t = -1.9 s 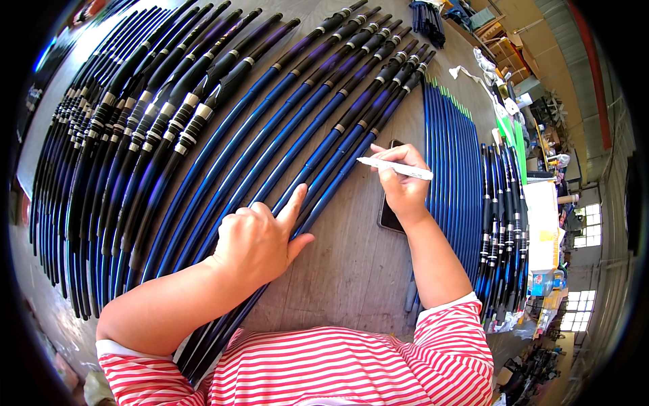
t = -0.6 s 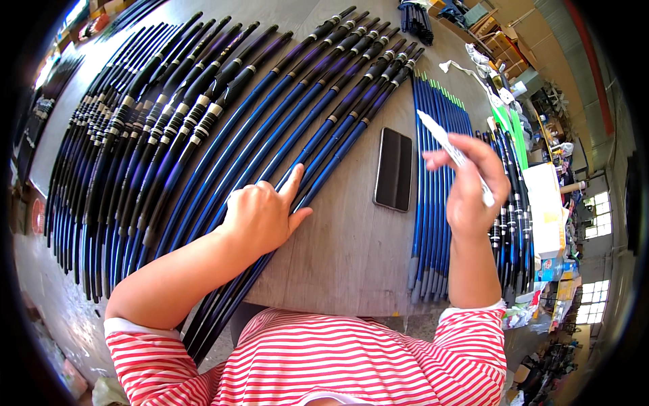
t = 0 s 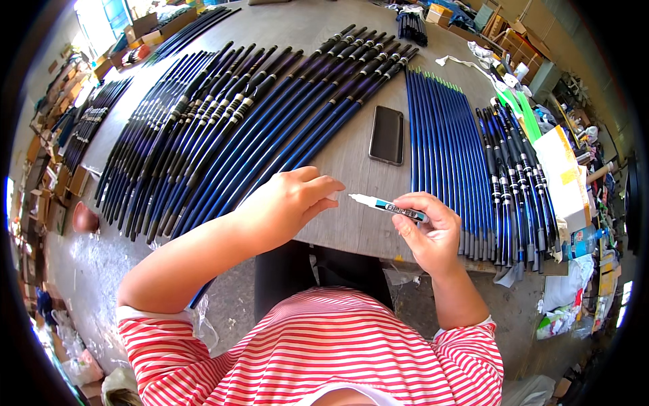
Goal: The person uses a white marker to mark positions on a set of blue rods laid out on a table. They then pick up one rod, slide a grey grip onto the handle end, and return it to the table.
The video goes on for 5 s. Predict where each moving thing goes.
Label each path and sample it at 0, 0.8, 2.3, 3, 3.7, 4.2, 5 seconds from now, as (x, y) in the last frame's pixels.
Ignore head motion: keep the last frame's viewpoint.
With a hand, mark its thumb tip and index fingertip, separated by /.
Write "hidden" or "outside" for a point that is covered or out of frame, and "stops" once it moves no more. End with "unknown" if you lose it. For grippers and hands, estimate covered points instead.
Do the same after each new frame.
white marker pen: (390, 207) (383, 246) (466, 150) stops
blue telescopic fishing rod: (253, 112) (253, 112) (239, 141) (321, 148) (435, 171) (484, 245) (331, 191)
left hand: (331, 205)/(339, 188) (359, 268)/(366, 253) (175, 240)/(167, 233) (205, 326)/(195, 317) (265, 324)/(256, 325) (269, 324)/(258, 333) (221, 299)/(223, 318)
right hand: (394, 218)/(397, 203) (399, 269)/(405, 260) (350, 132)/(349, 116) (380, 57)/(374, 63) (556, 107)/(542, 123) (608, 213)/(594, 223) (397, 195)/(379, 158)

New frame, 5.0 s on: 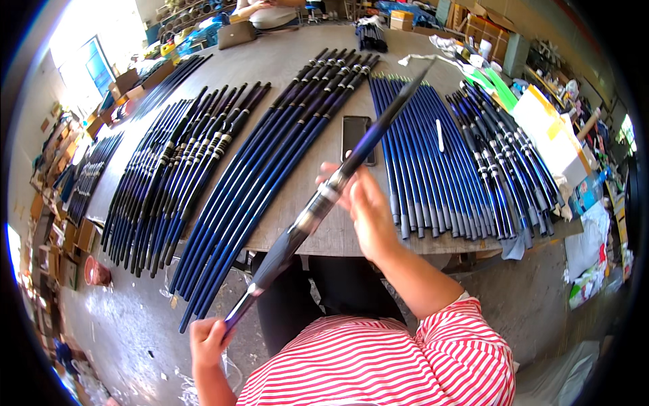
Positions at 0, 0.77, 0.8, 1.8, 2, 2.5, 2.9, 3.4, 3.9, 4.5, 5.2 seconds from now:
blue telescopic fishing rod: (317, 206) (231, 274) (227, 278) (200, 292) (192, 292) (185, 291) (180, 286) (195, 290) (192, 290) (170, 254) (228, 169)
left hand: (221, 320)/(227, 341) (212, 298)/(207, 260) (235, 295)/(224, 255) (206, 290)/(211, 279) (211, 289)/(215, 276) (268, 282)/(263, 276) (245, 281)/(240, 272) (205, 287)/(205, 277) (201, 288)/(199, 279) (240, 268)/(224, 258) (220, 198)/(214, 186)
right hand: (360, 183)/(341, 156) (306, 222)/(284, 236) (304, 225)/(282, 239) (294, 282)/(287, 265) (291, 285)/(291, 273) (290, 287)/(292, 282) (297, 282)/(300, 276) (314, 262)/(317, 252) (314, 264)/(312, 247) (294, 257)/(296, 283) (305, 233)/(306, 229)

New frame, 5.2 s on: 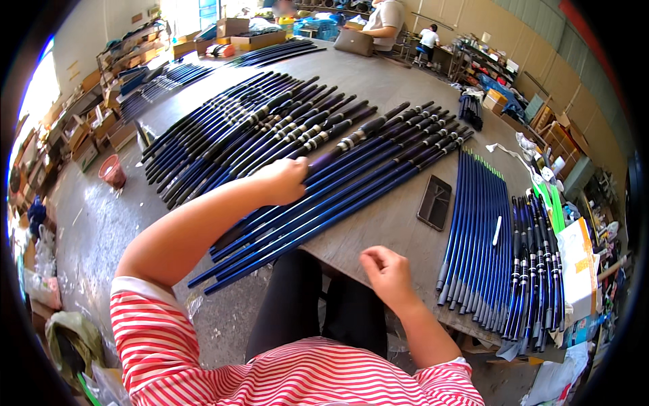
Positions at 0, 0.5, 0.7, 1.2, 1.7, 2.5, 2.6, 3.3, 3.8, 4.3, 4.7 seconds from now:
blue telescopic fishing rod: (316, 165) (287, 168) (278, 175) (287, 166) stops
blue telescopic fishing rod: (312, 171) (312, 171) (312, 171) (312, 171) (323, 170) (451, 263) (455, 267) (466, 277) (485, 286) (499, 303) (505, 314)
left hand: (299, 187)/(297, 172) (275, 185)/(274, 167) (267, 187)/(261, 173) (212, 240)/(205, 233) (235, 228)/(230, 249) (243, 325)/(235, 317) (248, 327)/(241, 319) (261, 331)/(250, 324) (279, 337)/(264, 336) (281, 331)/(263, 340) (284, 334)/(260, 342)
right hand: (363, 260)/(363, 257) (362, 262)/(367, 261) (362, 263)/(368, 261) (361, 264)/(367, 260) (359, 262)/(365, 261) (538, 210)/(531, 206) (541, 217)/(535, 214) (552, 230)/(543, 228) (580, 239)/(567, 250) (591, 264)/(578, 275) (591, 276)/(577, 288)

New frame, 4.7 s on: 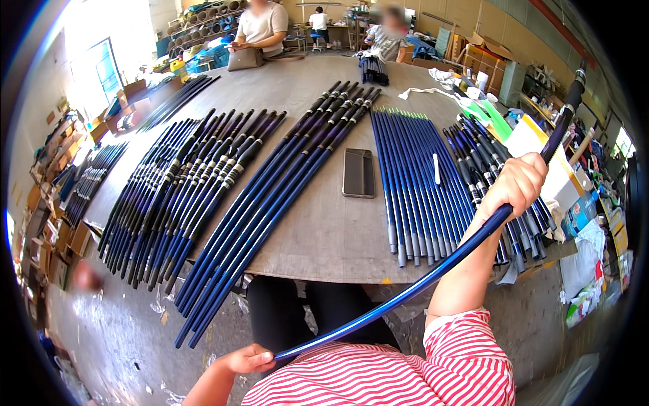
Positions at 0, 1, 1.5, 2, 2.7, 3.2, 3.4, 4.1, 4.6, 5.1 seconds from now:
blue telescopic fishing rod: (469, 246) (312, 174) (321, 177) (318, 269) (242, 295) (226, 298) (224, 297) (186, 298) (196, 298) (197, 300)
left hand: (272, 354)/(259, 370) (249, 293)/(279, 291) (256, 299)/(274, 304) (169, 343)/(169, 338) (213, 306)/(210, 274) (166, 316)/(164, 306) (159, 316)/(160, 306) (282, 312)/(267, 283) (212, 299)/(212, 285) (216, 305)/(210, 287)
right hand: (547, 164)/(536, 185) (270, 330)/(259, 308) (267, 340)/(251, 303) (376, 212)/(355, 204) (288, 260)/(258, 279) (395, 215)/(381, 198) (338, 249)/(330, 239) (287, 301)/(286, 305) (306, 298)/(307, 284) (305, 299)/(307, 282)

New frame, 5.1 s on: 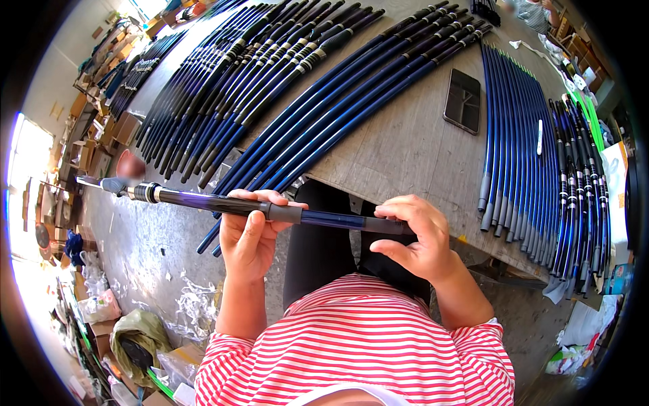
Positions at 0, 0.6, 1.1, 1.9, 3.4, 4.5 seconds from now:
blue telescopic fishing rod: (233, 206) (230, 204) (234, 206) (403, 45) (321, 181) (409, 177)
left hand: (257, 216)/(255, 192) (262, 214)/(257, 193) (263, 214)/(264, 195) (366, 211)/(358, 191) (116, 242)/(127, 224) (208, 282)/(225, 269)
right hand: (373, 235)/(385, 215) (373, 234)/(384, 219) (376, 233)/(384, 219) (365, 164)/(340, 165) (478, 132)/(434, 139) (503, 141)/(471, 127)

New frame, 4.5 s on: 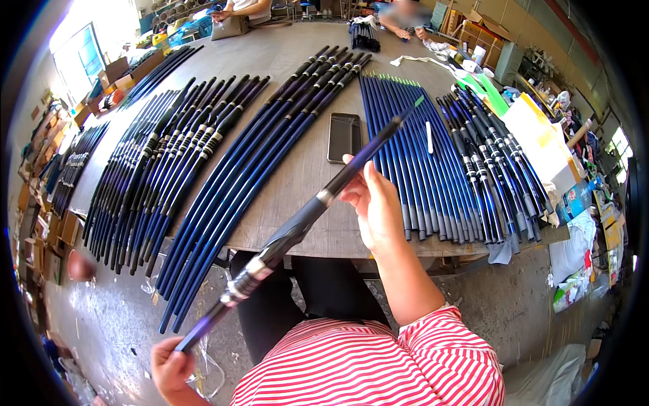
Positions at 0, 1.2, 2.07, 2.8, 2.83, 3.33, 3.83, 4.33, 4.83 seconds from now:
blue telescopic fishing rod: (299, 223) (285, 127) (357, 113) (350, 118) stops
left hand: (175, 353)/(187, 341) (250, 244)/(270, 243) (280, 219)/(288, 209) (281, 222)/(288, 210) (280, 222)/(288, 210) (279, 220)/(289, 216) (277, 222)/(287, 215) (276, 221)/(287, 223) (276, 222)/(286, 223)
right hand: (371, 163)/(344, 162) (255, 217)/(256, 216) (278, 203)/(286, 191) (279, 206)/(287, 189) (278, 206)/(287, 189) (278, 208)/(287, 189) (276, 211)/(285, 189) stops

